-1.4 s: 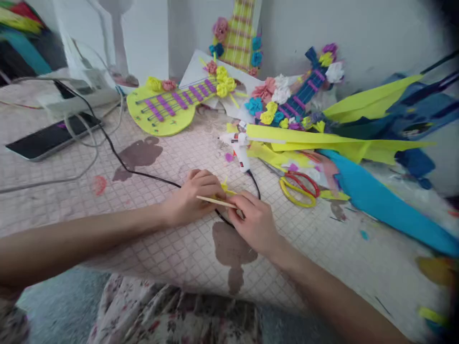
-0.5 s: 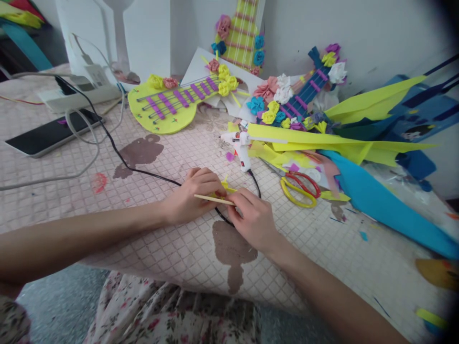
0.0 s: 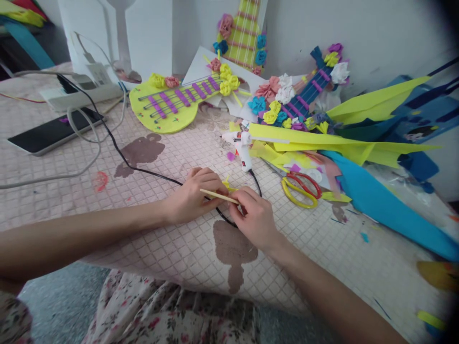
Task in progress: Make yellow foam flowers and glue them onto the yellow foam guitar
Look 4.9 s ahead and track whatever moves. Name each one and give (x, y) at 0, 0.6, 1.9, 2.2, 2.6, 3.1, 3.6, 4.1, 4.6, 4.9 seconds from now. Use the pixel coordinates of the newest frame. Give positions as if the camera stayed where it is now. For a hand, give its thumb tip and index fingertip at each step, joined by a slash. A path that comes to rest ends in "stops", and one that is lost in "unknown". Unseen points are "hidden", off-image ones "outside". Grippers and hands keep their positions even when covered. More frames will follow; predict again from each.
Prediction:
thin wooden stick: (232, 201) (234, 199) (235, 198) (234, 198) (234, 198) (235, 197) (236, 193) (238, 198) (241, 204) (242, 203)
left hand: (224, 197)/(225, 199) (222, 197)/(224, 197) (223, 195)/(226, 196) (223, 195)/(225, 199) (222, 196)/(223, 198) (222, 195)/(221, 196) (216, 191)/(217, 195) (216, 190)/(216, 192) (216, 194)/(220, 193) (217, 196)/(220, 195)

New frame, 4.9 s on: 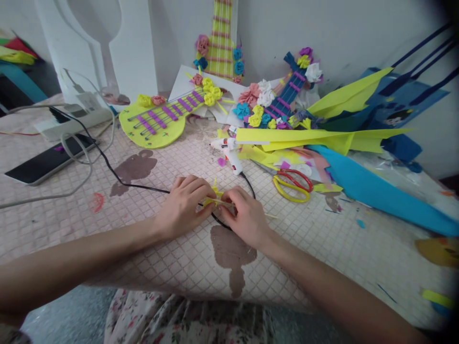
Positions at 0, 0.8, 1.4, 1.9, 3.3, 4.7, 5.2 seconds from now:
right hand: (223, 207)/(223, 204) (223, 205)/(222, 206) (220, 207)/(218, 209) (222, 208)/(220, 211) stops

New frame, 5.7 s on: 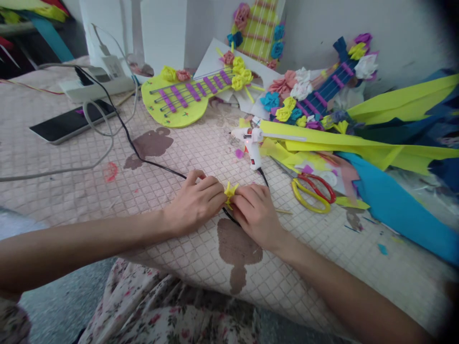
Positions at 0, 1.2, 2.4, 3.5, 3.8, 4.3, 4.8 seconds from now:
thin wooden stick: (254, 207) (254, 206) (264, 214) (292, 193) stops
white hot glue gun: (252, 141) (252, 141) (252, 141) (252, 138) (255, 135) (291, 187) (285, 200)
right hand: (232, 204)/(231, 207) (235, 205)/(234, 207) (254, 210)/(255, 215) (254, 157)/(260, 150) (249, 148)/(252, 152) (278, 208)/(277, 215) (275, 222)/(269, 221)

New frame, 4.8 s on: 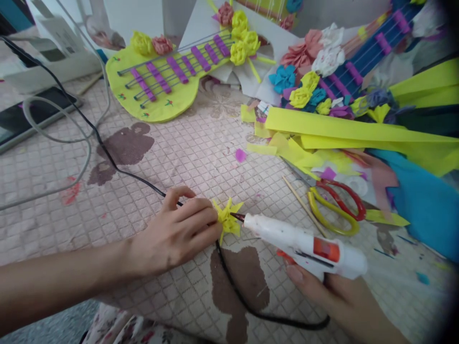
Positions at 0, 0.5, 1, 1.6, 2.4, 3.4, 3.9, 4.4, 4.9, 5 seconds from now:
white hot glue gun: (308, 248) (291, 253) (295, 251) (291, 254) (288, 252) (293, 252) (298, 249) (312, 233) (296, 181) (289, 164)
left hand: (213, 226)/(222, 230) (214, 227)/(223, 228) (214, 230)/(226, 232) (215, 230)/(225, 232) (219, 229)/(222, 230) (218, 226)/(222, 231) (220, 223)/(221, 221) stops
right hand: (288, 264)/(279, 258) (284, 269)/(287, 279) (285, 267)/(290, 278) (281, 272)/(287, 279) (281, 271)/(279, 275) (284, 270)/(283, 271) (287, 267)/(281, 264) (293, 249)/(286, 244) (281, 193)/(283, 202) (275, 177)/(277, 187)

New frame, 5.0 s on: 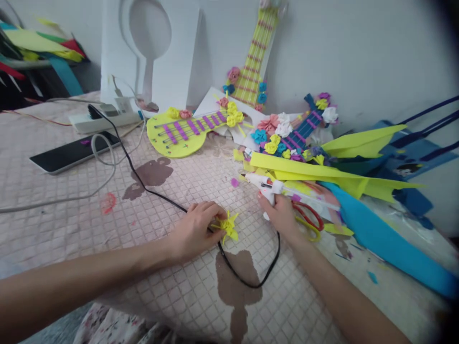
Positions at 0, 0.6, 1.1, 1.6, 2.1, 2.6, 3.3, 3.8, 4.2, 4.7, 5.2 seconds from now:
white hot glue gun: (267, 186) (250, 170) stops
left hand: (221, 230)/(225, 223) (221, 230)/(225, 223) (222, 228)/(225, 221) (221, 227)/(225, 222) (220, 228)/(226, 221) (218, 226)/(224, 220) (221, 226)/(225, 220) (220, 228)/(226, 221) (222, 228)/(226, 223) (220, 225)/(226, 220) (221, 212)/(227, 206)
right hand: (259, 196)/(262, 205) (251, 185)/(255, 174) (242, 240)/(233, 238) (238, 239)/(229, 236) (234, 235)/(230, 238) (233, 235)/(230, 238) (233, 234)/(230, 238) (233, 235)/(230, 238) (233, 234)/(230, 238) (259, 225)/(253, 223) (278, 215)/(273, 217)

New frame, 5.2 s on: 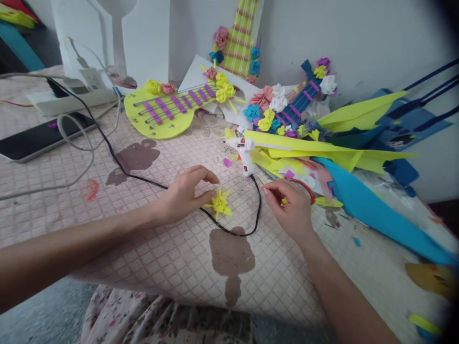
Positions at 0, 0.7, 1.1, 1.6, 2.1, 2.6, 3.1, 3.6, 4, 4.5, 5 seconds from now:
thin wooden stick: (268, 195) (279, 199) (283, 187) (252, 200) (252, 199) (250, 198) (251, 198) (252, 198) (251, 199) (246, 200) (240, 207)
left hand: (212, 191)/(218, 185) (209, 181)/(211, 180) (207, 184)/(209, 184) (210, 204)/(208, 200) (212, 190)/(213, 189) (218, 192)/(220, 190) (207, 196)/(207, 199) (209, 204)/(205, 198) (205, 193)/(210, 189) (209, 204)/(207, 198) (206, 193)/(206, 196)
right hand: (270, 191)/(265, 193) (277, 197)/(277, 196) (280, 197)/(281, 198) (255, 202)/(251, 201) (252, 201)/(250, 201) (251, 200)/(249, 200) (250, 199)/(249, 200) (249, 199)/(246, 198) (243, 199)/(241, 198) (240, 203)/(236, 201) (236, 209)/(237, 215)

